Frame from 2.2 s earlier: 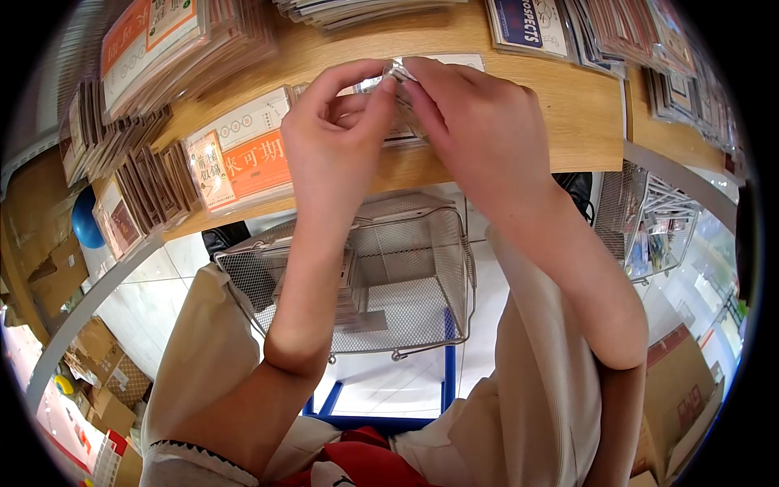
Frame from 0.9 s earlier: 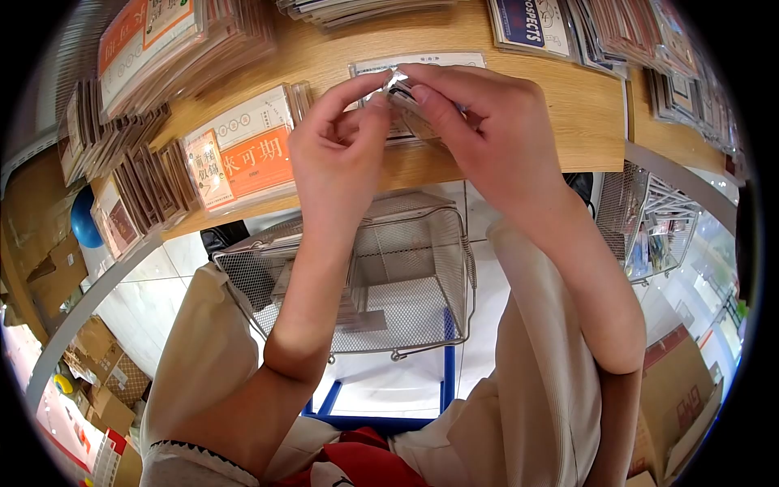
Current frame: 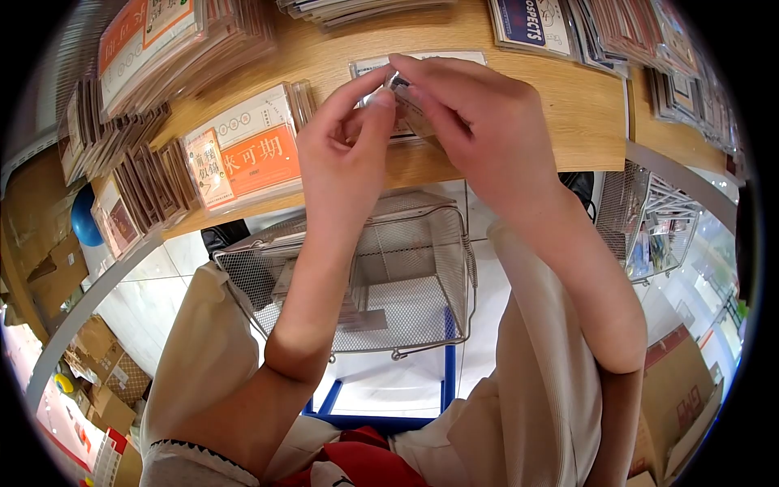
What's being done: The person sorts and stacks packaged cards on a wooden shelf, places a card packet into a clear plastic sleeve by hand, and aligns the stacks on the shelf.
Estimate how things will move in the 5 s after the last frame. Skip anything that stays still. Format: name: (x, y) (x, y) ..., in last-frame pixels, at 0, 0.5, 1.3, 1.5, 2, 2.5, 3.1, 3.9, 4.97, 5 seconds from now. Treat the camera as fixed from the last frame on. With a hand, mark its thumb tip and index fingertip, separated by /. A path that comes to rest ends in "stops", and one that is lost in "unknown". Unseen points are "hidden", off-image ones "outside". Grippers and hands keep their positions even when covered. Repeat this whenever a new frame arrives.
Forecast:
bunch of blue and white card packets: (409, 105) (408, 100) (398, 108) (403, 116) (409, 106) (442, 79) (439, 76) (437, 72) (438, 97) (438, 97)
left hand: (385, 96)/(387, 73) (386, 94)/(389, 73) (391, 103)/(383, 80) (384, 93)/(382, 78) (351, 83)/(364, 81) (324, 55)/(335, 53) (346, 56)/(347, 52) (378, 75)/(390, 58) (402, 106)/(419, 89) (403, 106)/(419, 88)
right hand: (419, 101)/(407, 65) (420, 106)/(413, 62) (429, 119)/(391, 70) (429, 126)/(402, 67) (464, 140)/(433, 78) (532, 100)/(524, 67) (521, 93)/(525, 76) (503, 85)/(501, 69) (490, 119)/(477, 92) (491, 120)/(478, 92)

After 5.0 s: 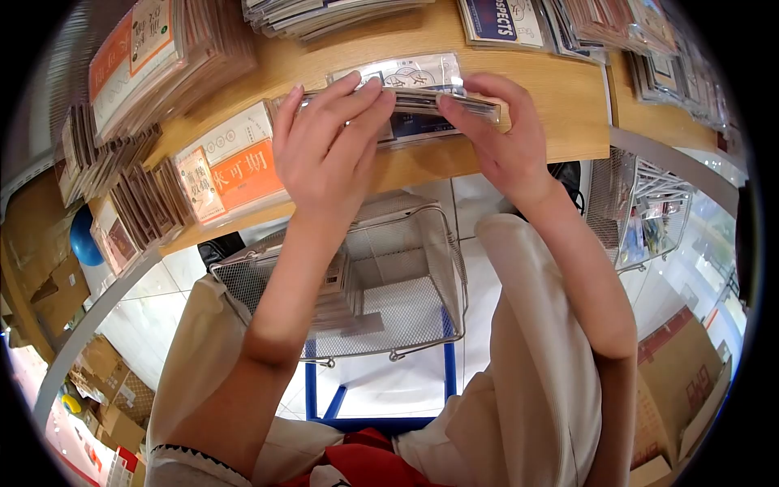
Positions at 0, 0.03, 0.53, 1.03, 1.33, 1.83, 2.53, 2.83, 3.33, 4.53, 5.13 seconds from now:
bunch of blue and white card packets: (408, 101) (407, 101) (401, 112) (393, 112) (392, 111) (396, 119) (401, 116) (401, 116) hidden hidden hidden
bunch of blue and white card packets: (503, 19) (503, 19) (503, 19) (503, 19) (503, 19) (503, 19) outside (485, 70) (430, 130) (396, 115) (399, 112)
left hand: (374, 114)/(387, 95) (375, 114)/(387, 95) (393, 158)/(386, 69) (393, 156)/(383, 68) (367, 160)/(349, 63) (366, 167)/(371, 70) (367, 175)/(371, 71) (367, 174)/(371, 70) (369, 176)/(363, 79) (406, 165)/(396, 74) (420, 166)/(396, 70)
right hand: (462, 117)/(444, 92) (463, 118)/(445, 93) (442, 74)/(434, 55) (424, 142)/(392, 66) (428, 142)/(406, 69) (432, 153)/(404, 75) (481, 28)/outside (478, 134)/(518, 55) (448, 182)/(444, 93) (436, 128)/(439, 52) (457, 29)/outside

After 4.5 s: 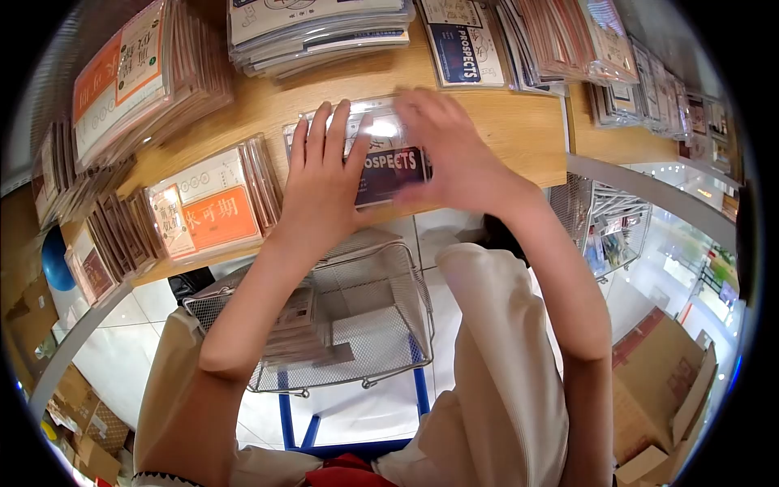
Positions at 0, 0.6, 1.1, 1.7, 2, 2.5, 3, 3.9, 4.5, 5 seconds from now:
bunch of blue and white card packets: (463, 43) (454, 35) (468, 52) (361, 166) (370, 148) stops
bunch of orange and white card packets: (605, 37) (605, 37) (605, 37) (605, 37) (605, 37) (613, 19) (168, 230) (202, 210) (201, 218) (201, 218)
bunch of orange and white card packets: hidden hidden hidden hidden hidden hidden outside (576, 15) outside (74, 77)
left hand: (372, 204)/(366, 119) (386, 204)/(367, 115) (394, 225)/(386, 135) (362, 217)/(367, 126) (360, 209)/(367, 121) (329, 275)/(370, 232) (200, 325)/(197, 319) (209, 262)/(180, 186) (216, 284)/(187, 225) (213, 284)/(194, 241)
right hand: (401, 169)/(407, 97) (424, 70)/(483, 36) (444, 95)/(502, 51) (409, 201)/(380, 135) (521, 82)/(585, 33) (588, 45)/(629, 42) (248, 264)/(172, 209) (557, 39)/(599, 16) (407, 20)/outside unknown

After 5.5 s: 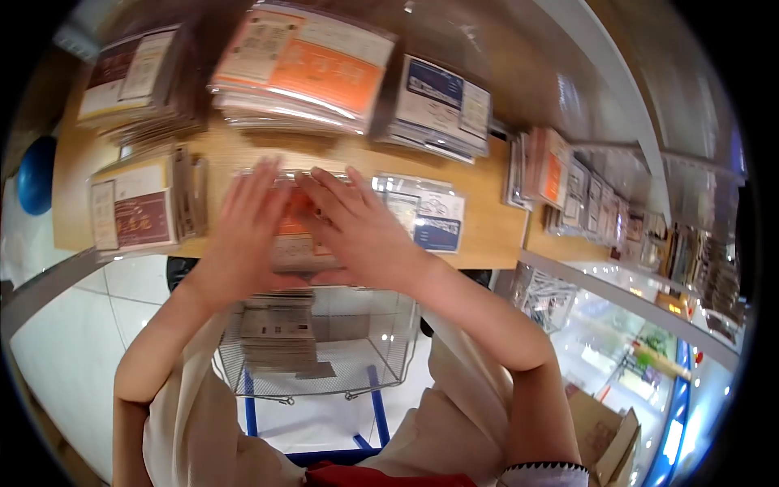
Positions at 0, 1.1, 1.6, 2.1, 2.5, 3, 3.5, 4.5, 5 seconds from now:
bunch of orange and white card packets: (551, 168) (548, 142) (267, 50) (278, 208) (302, 227) (302, 227) hidden hidden hidden
bunch of orange and white card packets: hidden hidden hidden (513, 164) (546, 162) (564, 169) (295, 250) (312, 228) (302, 233)
bunch of blue and white card packets: hidden hidden hidden hidden hidden (532, 169) (532, 169) (570, 177) (423, 222)
left hand: (294, 275)/(301, 202) (282, 273)/(284, 201) (277, 273)/(278, 208) (283, 321)/(295, 275) (280, 277)/(303, 195) (274, 280)/(306, 205) (283, 367)/(289, 373) (260, 269)/(304, 196) (259, 277)/(306, 202)
right hand: (325, 266)/(311, 213) (511, 187)/(570, 123) (317, 96)/outside (296, 285)/(267, 224) (513, 172)/(553, 158) (541, 176)/(572, 172) (370, 286)/(351, 202) (538, 185)/(565, 181) (434, 241)/(441, 187)

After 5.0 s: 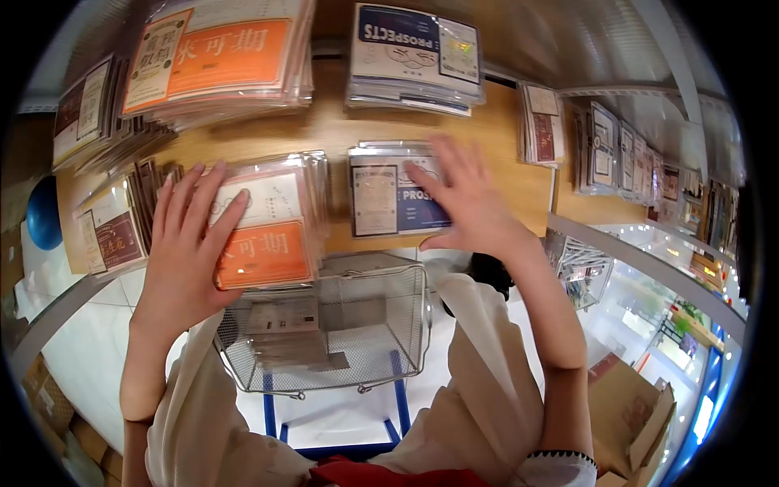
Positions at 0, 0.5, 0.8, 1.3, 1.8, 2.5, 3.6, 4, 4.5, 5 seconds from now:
bunch of maroon and white card packets: (542, 124) (549, 118) (527, 113) (91, 251) (116, 224) (117, 224) (86, 241) (86, 241) hidden hidden
bunch of blue and white card packets: hidden hidden (389, 157) (389, 157) (540, 125) (541, 158) (585, 95) (510, 166) (177, 170) (140, 61)
maroon and white card packet: hidden hidden hidden hidden hidden hidden (240, 247) (237, 254) (107, 229) (95, 236)
left hand: (226, 281)/(247, 196) (254, 297)/(243, 209) (125, 363)/(109, 331) (97, 251)/(72, 212) (91, 216)/(79, 179) (121, 243)/(105, 196) (162, 243)/(230, 231) (188, 312)/(210, 245) (68, 256)/(70, 242) (110, 262)/(75, 217)
right hand: (432, 216)/(428, 149) (532, 137)/(572, 126) (430, 184)/(551, 96) (140, 297)/(92, 242) (517, 153)/(555, 139) (536, 175)/(532, 169) (608, 320)/(530, 83) (606, 233)/(512, 144) (308, 267)/(358, 67) (236, 84)/(171, 6)

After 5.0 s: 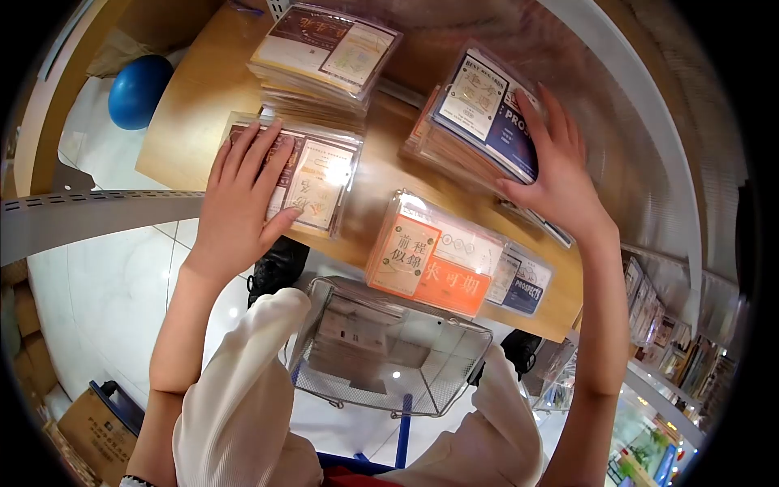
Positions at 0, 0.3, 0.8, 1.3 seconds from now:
bunch of blue and white card packets: (493, 112) (583, 171) (513, 293) (501, 316)
maroon and white card packet: (290, 174) (293, 178) (307, 173) (296, 216)
left hand: (293, 210)/(289, 141) (297, 218)/(293, 138) (296, 186)/(298, 133) (362, 339)/(342, 321)
right hand: (513, 176)/(522, 95) (561, 222)/(623, 162) (503, 325)/(523, 285) (400, 343)/(410, 312)

